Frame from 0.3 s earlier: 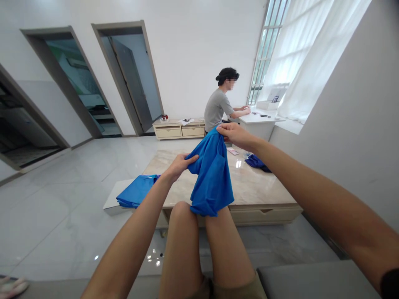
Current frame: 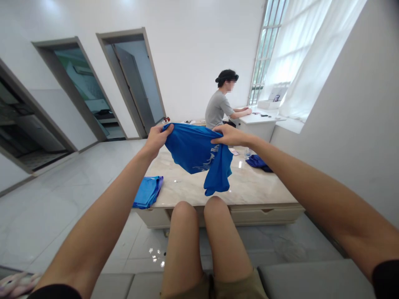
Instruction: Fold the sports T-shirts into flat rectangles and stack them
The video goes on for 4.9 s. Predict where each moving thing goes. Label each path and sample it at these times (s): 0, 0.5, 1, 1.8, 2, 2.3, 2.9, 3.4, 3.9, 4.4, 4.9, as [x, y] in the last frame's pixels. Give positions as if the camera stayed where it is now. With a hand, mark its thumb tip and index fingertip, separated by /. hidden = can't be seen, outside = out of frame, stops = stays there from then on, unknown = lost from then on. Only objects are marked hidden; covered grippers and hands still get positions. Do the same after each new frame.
bright blue T-shirt with white logos: [198, 152] [198, 167] [198, 162] [201, 176] [204, 171] [211, 168] [209, 165] [203, 160] [202, 156] [206, 161] [210, 181]
left hand: [176, 122]/[172, 129] [162, 139]/[160, 143] [168, 141]/[165, 146] [176, 200]/[172, 205] [191, 176]/[191, 176] [216, 155]/[216, 148] [207, 128]/[203, 129] [172, 145]/[165, 143] [145, 131]/[142, 136] [147, 131]/[147, 139] [159, 162]/[155, 170]
right hand: [209, 142]/[211, 141] [233, 152]/[233, 153] [226, 135]/[225, 136] [235, 169]/[234, 169] [228, 151]/[229, 153] [218, 136]/[219, 139] [215, 179]/[215, 177] [238, 120]/[236, 120] [259, 96]/[260, 100] [255, 97]/[259, 106] [253, 145]/[255, 146]

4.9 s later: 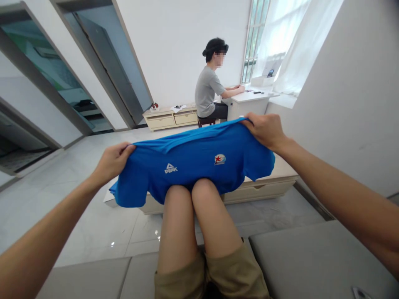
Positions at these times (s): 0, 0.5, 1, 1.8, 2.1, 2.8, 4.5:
bright blue T-shirt with white logos: [195, 162] [193, 163] [195, 167] [193, 168] [194, 170] [197, 170] [195, 174]
left hand: [134, 146]/[132, 155] [159, 147]/[158, 153] [169, 142]/[168, 140] [174, 184]/[173, 178] [169, 188]/[171, 187] [180, 172]/[178, 166] [176, 177]/[176, 175]
right hand: [240, 119]/[244, 121] [219, 131]/[220, 133] [205, 132]/[204, 128] [216, 178]/[215, 174] [221, 181]/[220, 181] [213, 166]/[213, 160] [235, 160]/[236, 162]

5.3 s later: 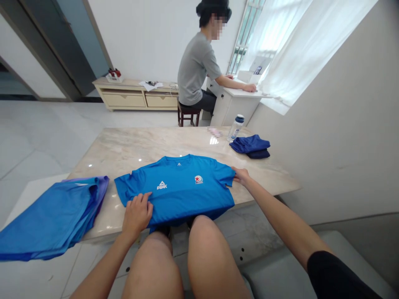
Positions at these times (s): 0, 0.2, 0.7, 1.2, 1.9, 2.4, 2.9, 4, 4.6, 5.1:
left hand: [149, 200]/[151, 194] [148, 200]/[151, 193] [149, 201]/[152, 194] [149, 202]/[152, 195] [149, 202]/[152, 195] [149, 202]/[152, 196] [149, 202]/[153, 196] [123, 192]/[123, 189] [114, 190]/[113, 191] [156, 177]/[159, 167]
right hand: [229, 163]/[232, 165] [227, 166]/[231, 168] [230, 165]/[229, 164] [205, 158]/[203, 157] [208, 183]/[210, 184] [206, 177]/[205, 179] [202, 160]/[202, 160] [228, 173]/[225, 175] [227, 173]/[224, 172] [227, 175]/[225, 175]

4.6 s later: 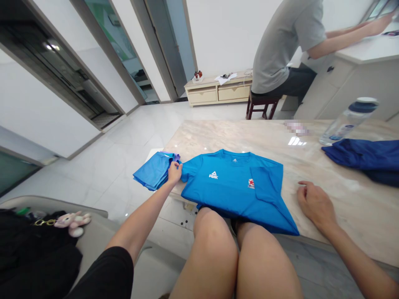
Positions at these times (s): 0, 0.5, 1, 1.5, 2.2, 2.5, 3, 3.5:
bright blue T-shirt with white logos: [232, 186] [235, 186] [234, 186] [233, 187] [230, 167] [228, 174] [225, 188] [227, 190]
left hand: [181, 164]/[181, 164] [209, 163]/[213, 155] [206, 149]/[207, 147] [208, 166]/[206, 164] [207, 118]/[207, 115] [203, 139]/[203, 135] [188, 180]/[188, 178] [202, 158]/[199, 157]
right hand: [301, 187]/[297, 184] [300, 189]/[296, 188] [270, 159]/[274, 158] [267, 174]/[272, 170] [275, 115]/[277, 118] [282, 138]/[282, 139] [284, 201]/[290, 202] [273, 171]/[278, 173]

